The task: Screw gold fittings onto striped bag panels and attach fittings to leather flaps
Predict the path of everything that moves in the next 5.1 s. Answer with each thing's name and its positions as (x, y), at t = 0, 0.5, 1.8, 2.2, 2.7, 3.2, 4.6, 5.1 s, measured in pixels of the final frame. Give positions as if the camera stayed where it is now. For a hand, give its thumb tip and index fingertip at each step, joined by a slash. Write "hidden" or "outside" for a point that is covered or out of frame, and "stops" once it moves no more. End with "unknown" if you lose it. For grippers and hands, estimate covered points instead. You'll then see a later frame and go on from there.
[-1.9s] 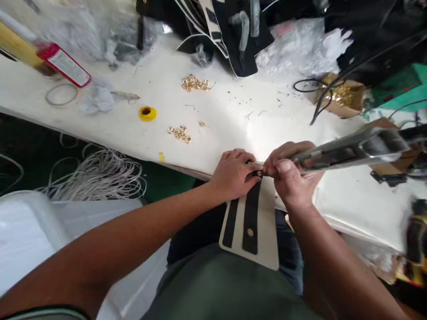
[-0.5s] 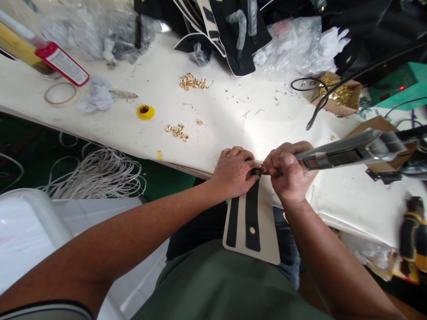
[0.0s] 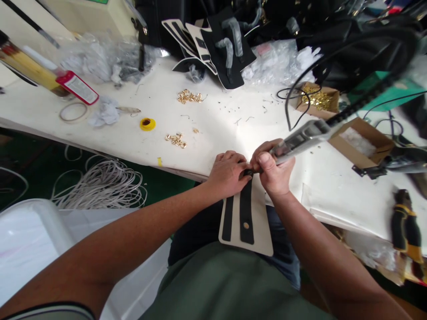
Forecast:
grey electric screwdriver: (294, 145) (275, 141) (277, 157) stops
black and striped bag panel with gold fittings: (246, 213) (244, 207) (236, 211) (242, 210) (240, 210) (239, 229) (241, 221) (248, 224)
left hand: (249, 177)/(251, 169) (248, 177)/(250, 167) (226, 199)/(232, 199) (232, 207)/(239, 202) (232, 214)/(238, 215) (232, 207)/(231, 216) (225, 173)/(230, 174) (231, 172)/(237, 173)
right hand: (260, 153)/(262, 158) (274, 149)/(281, 142) (246, 207)/(246, 196) (249, 208)/(251, 205) (249, 207)/(247, 205) (251, 212)/(245, 212) (261, 269)/(247, 238) (269, 276)/(257, 241)

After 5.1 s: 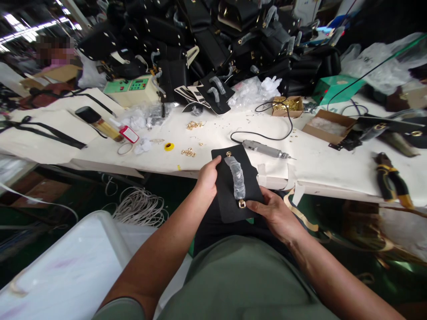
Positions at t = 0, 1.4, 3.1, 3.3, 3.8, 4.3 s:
grey electric screwdriver: (264, 149) (264, 149) (264, 149) (264, 149) (254, 142) (240, 131)
left hand: (222, 156)/(227, 158) (235, 177)/(235, 188) (240, 178)/(234, 188) (236, 176)/(230, 187) (215, 185)/(216, 191) (153, 166)/(153, 164)
right hand: (247, 202)/(243, 191) (246, 193)/(241, 188) (293, 142)/(295, 136) (265, 151)/(266, 145) unknown

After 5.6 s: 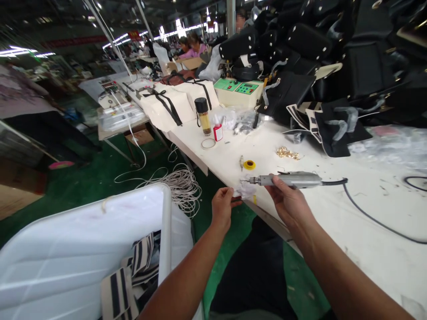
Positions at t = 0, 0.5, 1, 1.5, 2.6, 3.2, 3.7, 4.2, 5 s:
grey electric screwdriver: (290, 180) (286, 187) (289, 192) (323, 194) outside outside hidden hidden hidden
black and striped bag panel with wrapped handle: (344, 131) (344, 131) (344, 131) (344, 131) (344, 131) (344, 131) (338, 128) (339, 141) (274, 260)
crumpled white cloth: (245, 188) (243, 186) (241, 184) (235, 181) (230, 147) stops
left hand: (233, 188)/(231, 191) (233, 190)/(236, 189) (244, 191)/(244, 199) (237, 188)/(235, 198) (227, 153)/(222, 156) (318, 207)/(313, 206) (325, 226)/(314, 209) unknown
right hand: (274, 176)/(278, 176) (271, 184)/(275, 182) (270, 188)/(274, 186) (295, 188)/(301, 186) outside outside (352, 147)/(355, 145) (347, 133)/(344, 139) (301, 189)/(299, 184)

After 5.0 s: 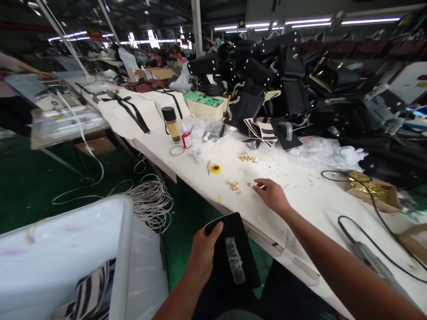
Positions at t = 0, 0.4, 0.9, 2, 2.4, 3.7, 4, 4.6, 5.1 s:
black and striped bag panel with wrapped handle: (233, 253) (238, 260) (245, 251) (282, 249) (280, 252) (290, 251) (290, 248) (289, 248) (315, 295)
small gold ring fitting: (250, 184) (254, 193) (264, 210) (293, 251) (295, 255) (297, 254) (298, 254) (293, 246) hidden
left hand: (223, 222)/(225, 224) (233, 234)/(235, 238) (244, 229)/(244, 231) (283, 250)/(279, 256) (282, 254)/(276, 253) (292, 266)/(293, 262) (296, 268)/(293, 262) (292, 273)/(297, 256) (294, 256)/(291, 233)
right hand: (255, 187)/(255, 183) (250, 185)/(250, 185) (265, 206)/(265, 206) (294, 257)/(292, 257) (297, 263)/(295, 262) (298, 262)/(298, 259) (299, 267)/(298, 259) (297, 268)/(297, 249) (319, 275)/(306, 272)

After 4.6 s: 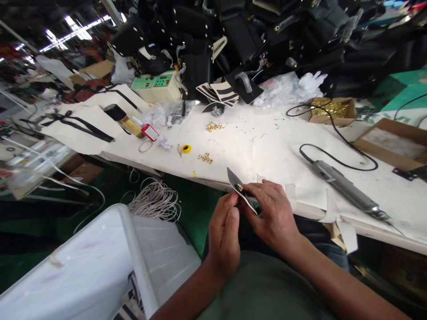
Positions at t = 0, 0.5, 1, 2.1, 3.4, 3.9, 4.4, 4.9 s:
black and striped bag panel with wrapped handle: (240, 190) (262, 216) (259, 204) (261, 217) (257, 214) (258, 207) stops
left hand: (233, 208)/(242, 194) (241, 195)/(237, 178) (254, 203)/(250, 194) (266, 184)/(264, 180) stops
right hand: (248, 203)/(241, 189) (256, 200)/(251, 203) (249, 199)/(242, 183) (270, 184)/(271, 188) (269, 182)/(273, 187) (377, 173)/(371, 177) (381, 178)/(375, 178) (372, 157)/(369, 164)

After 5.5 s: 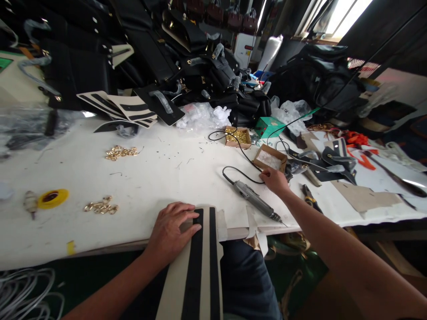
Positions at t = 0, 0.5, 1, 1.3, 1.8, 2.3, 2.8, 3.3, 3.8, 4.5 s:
black and striped bag panel with wrapped handle: (195, 263) (195, 265) (193, 272) (196, 275) (199, 277) (203, 279) (202, 280) (203, 281) (203, 279) (201, 271)

